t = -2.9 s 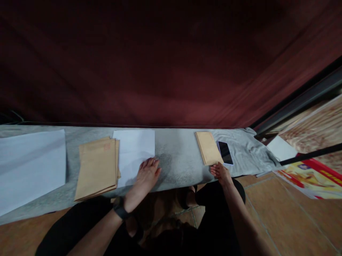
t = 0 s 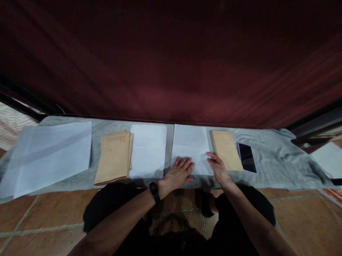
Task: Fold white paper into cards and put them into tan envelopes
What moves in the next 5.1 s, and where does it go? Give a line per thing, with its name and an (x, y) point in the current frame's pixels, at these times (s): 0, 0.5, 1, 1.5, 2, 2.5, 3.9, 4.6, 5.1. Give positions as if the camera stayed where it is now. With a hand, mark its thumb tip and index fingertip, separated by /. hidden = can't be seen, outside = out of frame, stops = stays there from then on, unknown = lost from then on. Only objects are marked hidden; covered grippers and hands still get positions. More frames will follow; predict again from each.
left hand: (193, 179)/(194, 166) (191, 175)/(192, 164) (187, 172)/(191, 166) (190, 177)/(192, 166) (185, 169)/(185, 156) (181, 168)/(179, 154) (181, 155)/(177, 144) (182, 143)/(179, 135) (187, 137)/(186, 129)
right hand: (208, 159)/(207, 156) (205, 158)/(203, 152) (203, 158)/(202, 151) (191, 165)/(189, 154) (187, 166)/(189, 154) (195, 164)/(201, 152) (196, 156)/(201, 147) (193, 145)/(197, 137) (191, 137)/(190, 131)

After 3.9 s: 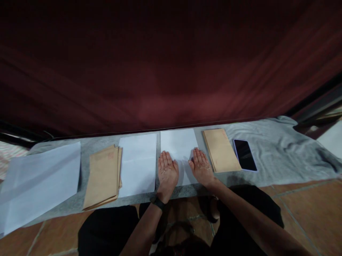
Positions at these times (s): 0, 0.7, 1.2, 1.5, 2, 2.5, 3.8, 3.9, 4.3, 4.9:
white sheet of paper: (180, 154) (180, 154) (180, 154) (181, 155) (181, 155) (179, 154) (180, 155) (180, 154) (181, 154) (180, 170)
left hand: (174, 163)/(168, 152) (174, 149)/(170, 141) (178, 142)/(177, 134) (174, 139)/(171, 131) (169, 138)/(163, 132) (179, 150)/(176, 141) (180, 182)/(174, 169) (179, 185)/(175, 171) (170, 185)/(178, 175) (162, 199)/(169, 193)
right hand: (190, 162)/(194, 150) (185, 149)/(189, 140) (182, 142)/(181, 135) (177, 138)/(179, 132) (185, 136)/(191, 130) (182, 148)/(183, 140) (193, 172)/(195, 159) (193, 174)/(194, 161) (192, 186)/(188, 170) (199, 191)/(195, 191)

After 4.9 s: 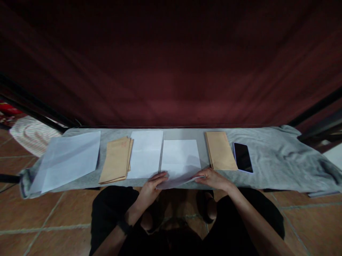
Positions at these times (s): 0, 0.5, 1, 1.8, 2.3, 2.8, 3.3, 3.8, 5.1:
white sheet of paper: (181, 162) (181, 159) (182, 156) (181, 153) stops
left hand: (162, 185)/(169, 181) (165, 172)/(166, 172) (167, 162)/(163, 167) (166, 153)/(165, 156) (167, 151)/(165, 153) (167, 151)/(164, 152) (167, 151)/(164, 149) (186, 155)/(181, 146) (176, 167)/(172, 157)
right hand: (195, 181)/(191, 182) (199, 171)/(202, 177) (200, 160)/(201, 163) (198, 151)/(200, 155) (198, 152)/(201, 149) (183, 159)/(183, 151) (184, 160)/(184, 151) (186, 160)/(185, 151) (187, 169)/(194, 157)

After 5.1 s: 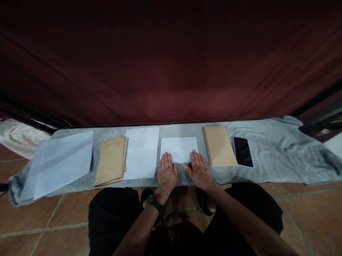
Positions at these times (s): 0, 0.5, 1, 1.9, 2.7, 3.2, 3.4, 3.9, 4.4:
left hand: (174, 166)/(170, 155) (180, 151)/(179, 141) (176, 147)/(174, 139) (177, 150)/(175, 141) (172, 155)/(166, 146) (180, 169)/(180, 158) (176, 170)/(173, 158) (182, 152)/(181, 144) (174, 148)/(171, 139)
right hand: (186, 167)/(192, 154) (183, 151)/(183, 142) (185, 149)/(188, 140) (183, 156)/(181, 147) (190, 154)/(195, 144) (184, 162)/(185, 152) (189, 160)/(191, 149) (185, 153)/(185, 144) (188, 150)/(193, 141)

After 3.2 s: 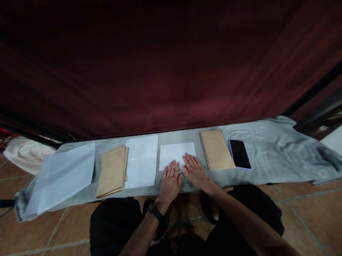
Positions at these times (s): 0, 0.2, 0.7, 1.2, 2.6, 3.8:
left hand: (180, 175)/(179, 164) (176, 176)/(172, 164) (181, 158)/(180, 149) (174, 154)/(170, 146) (179, 167)/(177, 156) (178, 173)/(183, 176)
right hand: (184, 168)/(183, 157) (188, 165)/(190, 154) (184, 158)/(184, 150) (187, 156)/(191, 146) (189, 151)/(188, 145) (196, 159)/(197, 149)

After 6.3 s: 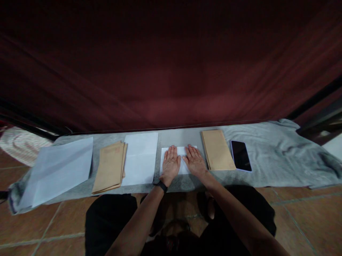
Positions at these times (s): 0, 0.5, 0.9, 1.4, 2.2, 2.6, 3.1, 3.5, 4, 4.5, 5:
left hand: (178, 158)/(176, 148) (172, 158)/(167, 150) (172, 158)/(167, 150) (172, 161)/(165, 152) (174, 181)/(168, 168) (180, 185)/(178, 171) (175, 186)/(173, 172) (173, 183)/(169, 170) (182, 161)/(183, 150) (176, 158)/(173, 149) (180, 178)/(180, 166)
right hand: (184, 158)/(186, 148) (188, 157)/(195, 147) (181, 166)/(182, 154) (185, 164)/(191, 152) (187, 164)/(194, 153) (187, 165)/(191, 153) (183, 179)/(186, 164) (186, 178)/(192, 164) (185, 163)/(184, 155) (188, 157)/(191, 147) (190, 151)/(190, 146)

